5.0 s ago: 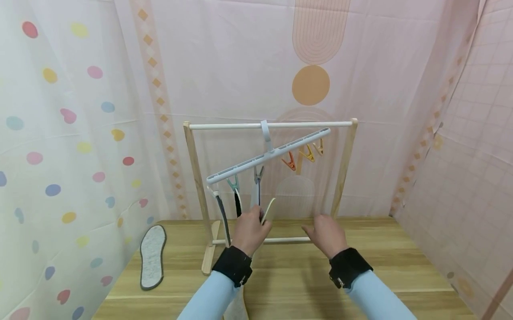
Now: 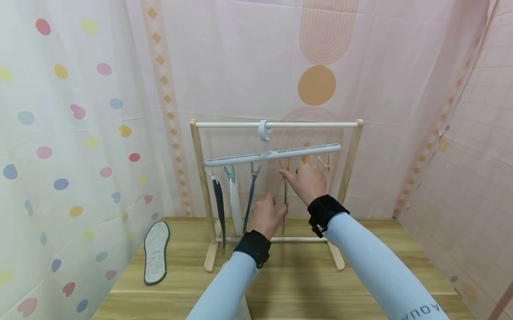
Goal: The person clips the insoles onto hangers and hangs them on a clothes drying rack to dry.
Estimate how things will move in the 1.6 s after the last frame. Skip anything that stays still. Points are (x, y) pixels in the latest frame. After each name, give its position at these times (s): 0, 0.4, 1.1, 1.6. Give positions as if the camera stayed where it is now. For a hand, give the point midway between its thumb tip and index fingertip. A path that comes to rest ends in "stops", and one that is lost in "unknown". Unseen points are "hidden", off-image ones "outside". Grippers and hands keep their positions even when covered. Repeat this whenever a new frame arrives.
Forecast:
left hand: (269, 204) (265, 211) (258, 222) (255, 237)
right hand: (277, 179) (277, 185) (283, 199) (289, 216)

